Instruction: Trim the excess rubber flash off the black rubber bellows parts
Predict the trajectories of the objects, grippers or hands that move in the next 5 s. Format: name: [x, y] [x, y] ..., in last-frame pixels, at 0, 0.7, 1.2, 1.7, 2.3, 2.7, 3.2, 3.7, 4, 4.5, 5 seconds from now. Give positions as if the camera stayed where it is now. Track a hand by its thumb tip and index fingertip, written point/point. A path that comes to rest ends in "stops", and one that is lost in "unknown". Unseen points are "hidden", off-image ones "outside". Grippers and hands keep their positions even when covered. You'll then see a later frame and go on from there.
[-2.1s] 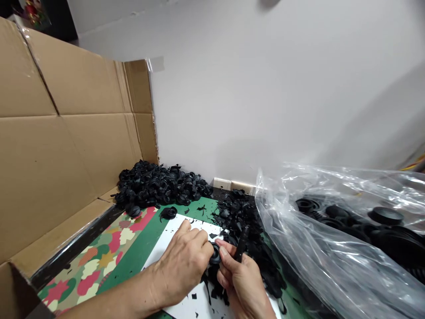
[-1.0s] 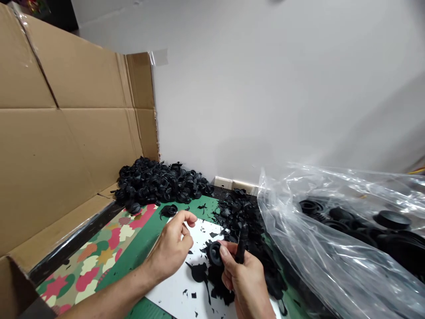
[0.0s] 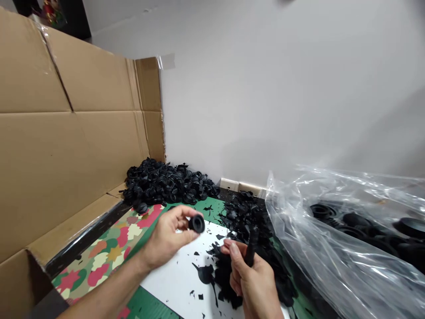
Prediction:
black rubber bellows: [197, 224] [212, 250] [213, 253] [213, 262] [217, 266] [221, 260] stops
black-handled tweezers: [251, 250] [242, 251] hidden hidden [242, 261] [246, 254] [242, 256] [244, 253] [242, 254] [247, 252] [247, 252]
left hand: [198, 233]/[201, 219] [213, 262]/[215, 241] [204, 248]/[207, 252] [202, 253]/[208, 264] [205, 258]/[211, 269] [195, 224]/[187, 242] [212, 262]/[212, 251] [214, 260]/[217, 249] [213, 257]/[215, 250] [222, 259]/[214, 246] [207, 254]/[214, 260]
right hand: [230, 239]/[224, 244] [221, 245]/[213, 249] unknown

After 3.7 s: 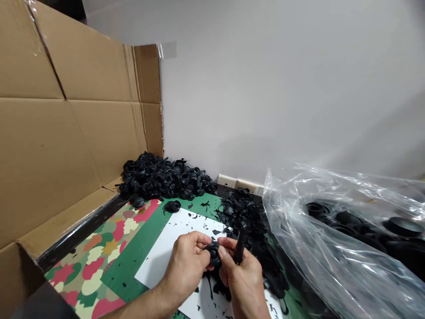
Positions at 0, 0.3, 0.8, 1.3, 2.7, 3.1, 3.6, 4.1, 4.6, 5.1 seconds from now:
black rubber bellows: [213, 254] [213, 251] [214, 252] [215, 253] hidden [211, 250] [205, 246] [206, 244] [201, 243] [201, 244]
black-handled tweezers: [240, 248] [238, 249] [243, 247] [243, 247] hidden [240, 248] [233, 250] [235, 249] [254, 244] [252, 248]
left hand: [210, 254]/[213, 244] [209, 252]/[211, 245] [219, 254]/[211, 242] [204, 249]/[211, 255] [198, 249]/[206, 226] [209, 270]/[217, 242] [197, 257]/[211, 241] [206, 252]/[209, 237] [201, 250]/[205, 242] [202, 252]/[208, 245]

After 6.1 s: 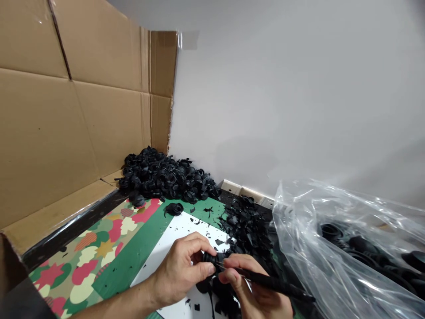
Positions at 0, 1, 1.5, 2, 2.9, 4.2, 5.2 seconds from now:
black rubber bellows: [210, 260] [209, 259] [206, 259] [205, 259] [212, 262] [209, 269] [208, 265]
black-handled tweezers: [264, 280] [268, 269] [268, 278] [272, 277] [278, 276] [288, 278] [263, 279]
left hand: [211, 268]/[219, 262] [211, 263]/[215, 259] [210, 266]/[217, 259] [211, 268]/[218, 260] [216, 274]/[216, 256] [216, 278]/[211, 270] [214, 274]/[211, 265]
right hand: [230, 270]/[226, 268] [245, 264]/[239, 264] [238, 265]/[234, 263] unknown

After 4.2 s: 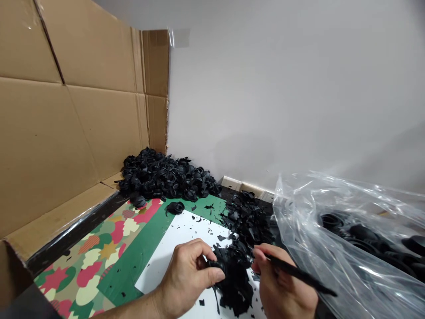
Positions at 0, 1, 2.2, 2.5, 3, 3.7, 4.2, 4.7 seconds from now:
black-handled tweezers: [291, 270] [265, 272] [272, 272] [266, 273] [297, 284] [267, 273] [266, 285] [263, 292]
right hand: [252, 254]/[251, 254] [236, 266]/[233, 262] [242, 264]/[238, 263] [237, 267]/[233, 264] [251, 259]/[248, 260] [239, 268]/[235, 264] [233, 274]/[229, 270] [232, 277]/[225, 277]

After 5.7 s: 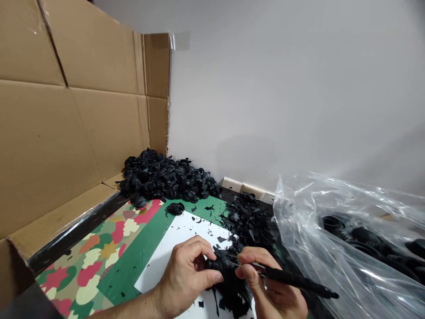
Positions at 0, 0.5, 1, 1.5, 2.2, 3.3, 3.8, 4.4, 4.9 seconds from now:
black rubber bellows: [212, 265] [211, 264] [208, 264] [213, 260] [219, 258] [219, 260] [220, 255] [209, 256] [216, 256]
black-handled tweezers: [282, 276] [272, 269] [259, 277] [270, 250] [246, 250] [245, 251] [239, 255] [232, 259] [242, 254]
left hand: [218, 276]/[215, 265] [217, 274]/[216, 263] [218, 273]/[215, 267] [214, 274]/[216, 262] [220, 272]/[214, 251] [217, 259]/[211, 249] [217, 263]/[213, 235] [212, 268]/[218, 252] [223, 273]/[219, 248]
right hand: [247, 268]/[243, 261] [247, 264]/[240, 264] [229, 272]/[224, 269] [253, 247]/[248, 250] [233, 253]/[234, 270] [230, 255]/[232, 274] unknown

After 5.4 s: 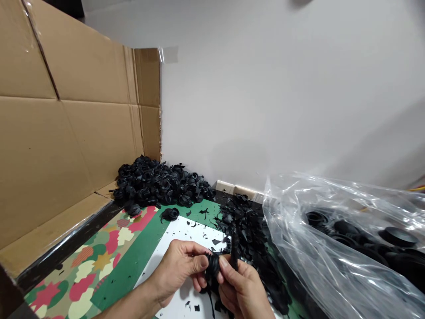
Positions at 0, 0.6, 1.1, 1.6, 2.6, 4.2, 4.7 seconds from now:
black-handled tweezers: [234, 253] [229, 258] [236, 254] [236, 252] [257, 255] [253, 288] [236, 250]
left hand: [212, 257]/[213, 261] [219, 279]/[215, 258] [214, 274]/[208, 252] [212, 272]/[207, 255] [210, 268]/[205, 261] [213, 275]/[207, 273] [212, 271]/[207, 260]
right hand: [221, 253]/[223, 279] [216, 261]/[215, 277] [221, 257]/[222, 274] [221, 256]/[221, 272] [245, 246]/[238, 262] [229, 262]/[234, 266] [225, 253]/[220, 261]

